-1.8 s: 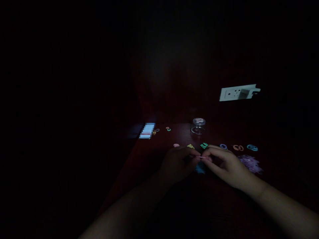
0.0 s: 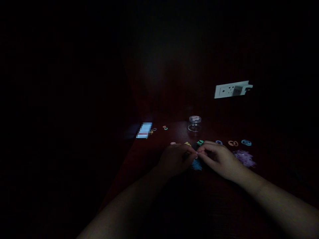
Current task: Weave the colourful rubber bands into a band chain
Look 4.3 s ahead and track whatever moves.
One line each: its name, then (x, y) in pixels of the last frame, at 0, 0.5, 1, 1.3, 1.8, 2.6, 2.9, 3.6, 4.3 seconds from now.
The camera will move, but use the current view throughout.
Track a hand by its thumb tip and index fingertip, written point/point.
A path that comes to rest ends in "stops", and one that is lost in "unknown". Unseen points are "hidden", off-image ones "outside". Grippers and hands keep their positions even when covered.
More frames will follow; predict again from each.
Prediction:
pink rubber band: (196, 155) (183, 145) (173, 141) (173, 142) (173, 144) (171, 148) (168, 154) (167, 151) (170, 143)
left hand: (195, 154)/(194, 155) (183, 145)/(184, 144) (172, 140)/(172, 141) (171, 140)/(173, 140) (174, 147)/(176, 145) (166, 143)/(173, 141) (159, 140)/(162, 135) (166, 152)/(166, 153) (169, 144)/(168, 145)
right hand: (197, 154)/(198, 157) (199, 152)/(201, 157) (201, 148)/(202, 150) (202, 147)/(203, 149) (202, 148)/(203, 150) (202, 148)/(203, 150) (201, 149)/(202, 151) stops

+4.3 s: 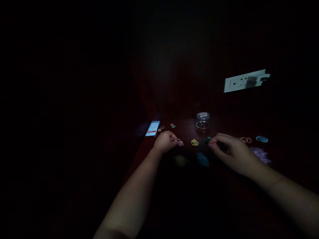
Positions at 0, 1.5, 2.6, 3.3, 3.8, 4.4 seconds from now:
orange rubber band: (172, 124) (186, 126) (206, 145) stops
left hand: (177, 141)/(176, 142) (183, 126)/(185, 126) (203, 146)/(203, 146) stops
right hand: (210, 145)/(211, 150) (210, 143)/(208, 144) (207, 146)/(208, 148) (207, 146)/(209, 148) stops

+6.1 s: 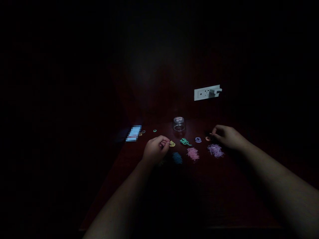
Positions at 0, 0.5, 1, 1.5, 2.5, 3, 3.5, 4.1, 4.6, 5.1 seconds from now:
left hand: (168, 143)/(169, 143) (169, 143)/(169, 143) (169, 142)/(169, 143) (168, 142)/(169, 143) (168, 142)/(169, 143) (168, 142)/(169, 142) (168, 142)/(169, 142) (168, 142)/(169, 142) (168, 142)/(168, 142) (150, 138)/(151, 138)
right hand: (211, 134)/(214, 135) (212, 136)/(210, 137) (209, 138)/(207, 138) (211, 135)/(209, 137) (214, 134)/(208, 134) (214, 136)/(213, 138) (208, 137)/(207, 139) (210, 135)/(211, 137) (212, 133)/(211, 135) (216, 127)/(213, 128)

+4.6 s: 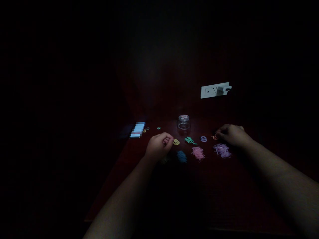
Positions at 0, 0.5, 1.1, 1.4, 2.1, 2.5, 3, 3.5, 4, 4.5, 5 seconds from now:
green rubber band: (159, 128) (159, 128) (159, 128) (159, 128) (174, 131) (187, 137) stops
left hand: (172, 140)/(173, 140) (154, 136)/(155, 135) (158, 133)/(160, 130) (158, 132)/(160, 129) (169, 133)/(170, 132) (182, 138)/(182, 138) (186, 140)/(186, 138) (187, 143)/(187, 141) (185, 141)/(185, 140) (186, 142)/(187, 137) (185, 140)/(185, 140)
right hand: (217, 133)/(216, 135) (222, 127)/(220, 128) (225, 128)/(218, 126) (226, 129)/(218, 126) (198, 133)/(190, 126) (189, 138)/(183, 135) (189, 139)/(187, 141) (189, 140)/(189, 141) (189, 142)/(189, 143) (190, 141)/(189, 142) (190, 140)/(191, 142)

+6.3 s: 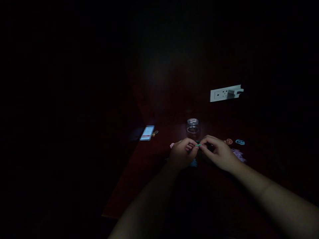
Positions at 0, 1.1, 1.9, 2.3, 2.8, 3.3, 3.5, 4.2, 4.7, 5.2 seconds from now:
yellow rubber band: (154, 134) (154, 134) (154, 134) (154, 134) (154, 134) (163, 137) (167, 138) (185, 144) (194, 146) (194, 147)
left hand: (197, 147)/(197, 147) (197, 148)/(196, 148) (188, 142)/(189, 142) (179, 138)/(181, 137) (163, 141)/(163, 138) (162, 137)/(159, 134) (162, 139)/(161, 136) (182, 142)/(182, 140) (193, 148)/(193, 143) (193, 149)/(193, 149)
right hand: (200, 146)/(200, 149) (201, 145)/(200, 147) (201, 140)/(200, 141) (204, 132)/(205, 134) (196, 150)/(200, 155) (197, 150)/(202, 156) (197, 149)/(203, 155) (195, 150)/(192, 148) (195, 147)/(196, 150) (195, 147)/(197, 151)

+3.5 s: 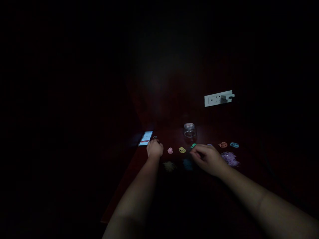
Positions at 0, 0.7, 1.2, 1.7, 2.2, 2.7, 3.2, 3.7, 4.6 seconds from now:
yellow rubber band: (164, 143) (181, 148) (189, 150) (189, 151) (190, 152) (191, 152) (191, 152) (188, 152) (181, 145)
left hand: (160, 143)/(159, 141) (178, 147)/(178, 145) (188, 152)/(189, 147) (188, 153)/(189, 153) (189, 154)/(189, 153) (191, 156)/(191, 153) (189, 154)/(189, 153) (189, 154)/(190, 152) (179, 145)/(180, 145)
right hand: (192, 153)/(197, 159) (190, 154)/(187, 152) (190, 151)/(191, 154) (190, 151)/(192, 155) (191, 152)/(192, 154) (192, 153)/(194, 154) (191, 154)/(192, 155) (191, 152)/(192, 154) (195, 147)/(195, 149)

